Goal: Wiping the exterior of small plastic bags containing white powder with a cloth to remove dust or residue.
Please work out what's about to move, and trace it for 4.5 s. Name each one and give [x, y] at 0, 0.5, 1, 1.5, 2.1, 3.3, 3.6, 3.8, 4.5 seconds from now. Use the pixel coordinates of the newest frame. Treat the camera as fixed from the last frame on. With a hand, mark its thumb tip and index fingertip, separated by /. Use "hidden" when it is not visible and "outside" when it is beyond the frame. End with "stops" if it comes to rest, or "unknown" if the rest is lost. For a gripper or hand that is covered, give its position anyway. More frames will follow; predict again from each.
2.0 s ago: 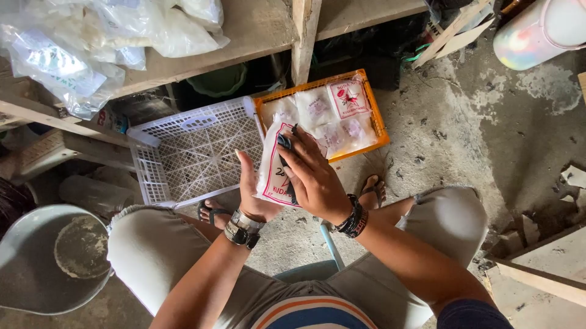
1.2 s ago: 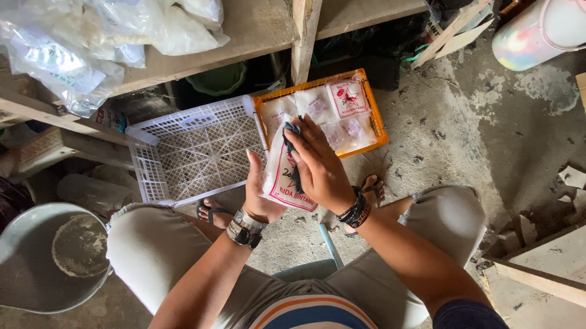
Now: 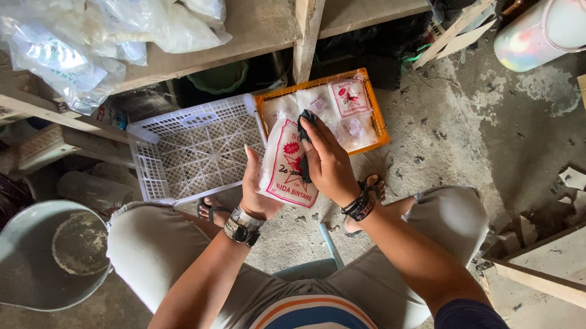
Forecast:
white powder bag with red Soda Api label: [290, 165] [299, 174] stops
left hand: [246, 151]/[297, 140] [264, 149]/[307, 143] [267, 151]/[311, 148] [264, 153]/[310, 148] [265, 150]/[308, 144] [266, 149]/[309, 143] [265, 149]/[307, 143] [265, 151]/[306, 144] [270, 150]/[311, 149]

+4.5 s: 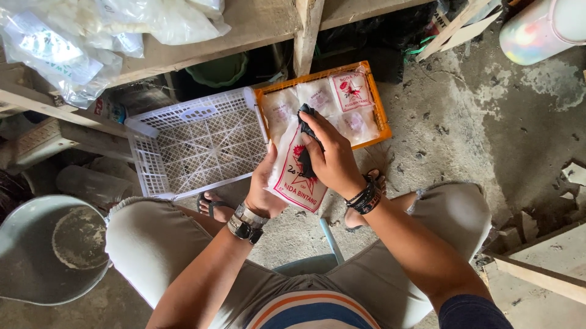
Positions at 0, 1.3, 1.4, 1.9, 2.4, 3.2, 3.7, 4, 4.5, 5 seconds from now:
white powder bag with red Soda Api label: [300, 169] [292, 165] [294, 163] [293, 162] [292, 156] [290, 151] [292, 159] [294, 156] [301, 150] [285, 144]
dark wiping cloth: [306, 137] [292, 147] [287, 156] [294, 144] [315, 134] [317, 165] [323, 160] [329, 152] [333, 146] [286, 149]
left hand: [269, 146]/[311, 144] [262, 149]/[298, 144] [260, 148]/[295, 141] [269, 147]/[301, 143] [271, 155]/[292, 138] [274, 152]/[284, 132] [283, 140]/[274, 133] [283, 141]/[258, 123] [294, 128]/[267, 119] [288, 138]/[286, 125]
right hand: [304, 135]/[299, 112] [296, 158]/[282, 137] [291, 167]/[276, 147] [297, 153]/[285, 129] [314, 133]/[317, 109] [309, 130]/[304, 128] [305, 135]/[310, 130] [310, 131]/[323, 119] [311, 144]/[329, 108] [287, 160]/[281, 124]

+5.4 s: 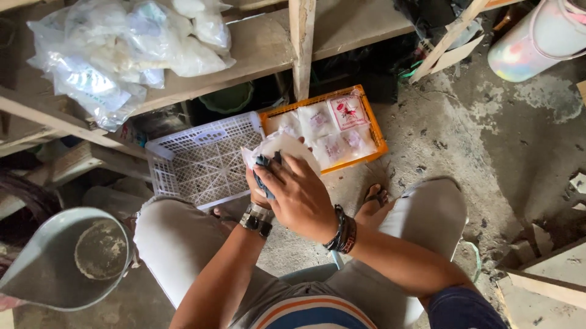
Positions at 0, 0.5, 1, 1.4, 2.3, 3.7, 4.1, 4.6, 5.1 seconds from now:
white powder bag with red Soda Api label: [287, 158] [284, 171] [280, 165] [285, 150] [297, 153] [298, 189] [298, 189] [297, 183] [288, 178]
dark wiping cloth: [264, 174] [248, 186] [250, 188] [250, 170] [259, 153] [291, 139] [291, 133] [292, 130] [284, 129]
left hand: [282, 154]/[287, 125] [239, 212]/[232, 175] [232, 205]/[223, 176] [234, 180]/[231, 152] [232, 164]/[238, 143] [239, 169]/[255, 154] [240, 166]/[257, 154] stops
right hand: [269, 192]/[252, 169] [236, 210]/[228, 180] [243, 200]/[238, 182] [260, 191]/[241, 166] [269, 177]/[249, 149] [300, 134]/[277, 126] [302, 133]/[284, 126] [309, 137]/[287, 124] [297, 143]/[283, 127]

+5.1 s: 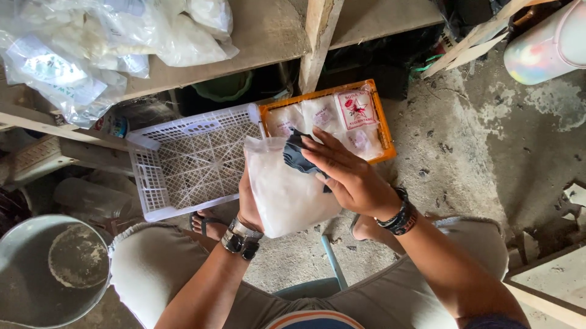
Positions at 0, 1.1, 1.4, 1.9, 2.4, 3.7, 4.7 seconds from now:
white powder bag with red Soda Api label: [290, 186] [284, 175] [284, 176] [283, 176] [279, 180] [284, 183] [290, 189]
dark wiping cloth: [302, 155] [294, 151] [306, 161] [301, 163] [300, 161] [291, 169] [297, 153]
left hand: [237, 166]/[262, 158] [244, 160]/[285, 158] [241, 157]/[292, 153] [235, 153]/[294, 144] [231, 150]/[293, 144] [251, 155]/[294, 151] [262, 154]/[302, 152]
right hand: [317, 174]/[301, 154] [305, 168]/[296, 146] [301, 172]/[293, 149] [294, 170]/[290, 151] [291, 172]/[293, 147] [288, 186]/[284, 159] [297, 162]/[291, 142]

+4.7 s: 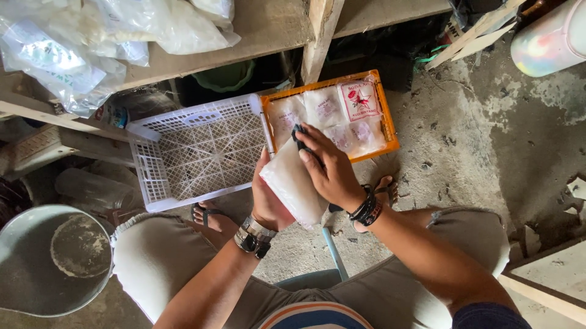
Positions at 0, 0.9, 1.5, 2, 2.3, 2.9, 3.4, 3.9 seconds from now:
white powder bag with red Soda Api label: [295, 181] [285, 169] [296, 183] [291, 180] [289, 171] [291, 172] [303, 188] [295, 179]
dark wiping cloth: [302, 144] [306, 156] [299, 144] [297, 150] [298, 163] [298, 163] [297, 154] [293, 166]
left hand: [267, 145]/[307, 143] [248, 140]/[291, 135] [271, 149]/[306, 142] [265, 149]/[302, 141] [255, 142]/[300, 136] [259, 145]/[302, 141] [275, 153]/[307, 148] [263, 150]/[302, 147]
right hand: [302, 154]/[296, 133] [307, 174]/[300, 149] [303, 155]/[293, 134] [299, 167]/[290, 142] [301, 184]/[291, 154] [299, 183]/[290, 154] [301, 170]/[289, 144] [295, 188]/[284, 157]

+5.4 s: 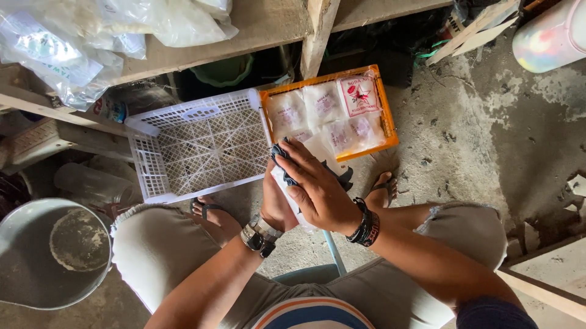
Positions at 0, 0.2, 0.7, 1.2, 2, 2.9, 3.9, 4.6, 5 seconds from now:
white powder bag with red Soda Api label: [305, 180] [304, 178] [295, 160] [294, 158] [302, 168] [296, 162] [287, 154] [294, 160] [297, 163]
dark wiping cloth: [287, 164] [285, 167] [284, 181] [284, 183] [282, 183] [284, 184] [281, 189] [275, 182] [276, 178]
left hand: [277, 152]/[297, 147] [279, 160]/[292, 149] [252, 139]/[286, 150] [251, 134]/[288, 153] [267, 166]/[285, 153] [259, 136]/[282, 157] [245, 137]/[288, 140] [259, 143]/[291, 146] [256, 141]/[296, 152]
right hand: [288, 188]/[274, 158] [284, 194]/[271, 161] [277, 214]/[263, 183] [274, 221]/[261, 192] [274, 214]/[259, 186] [273, 218]/[261, 193] [280, 223]/[266, 206] [276, 210]/[262, 182] [278, 202]/[266, 172]

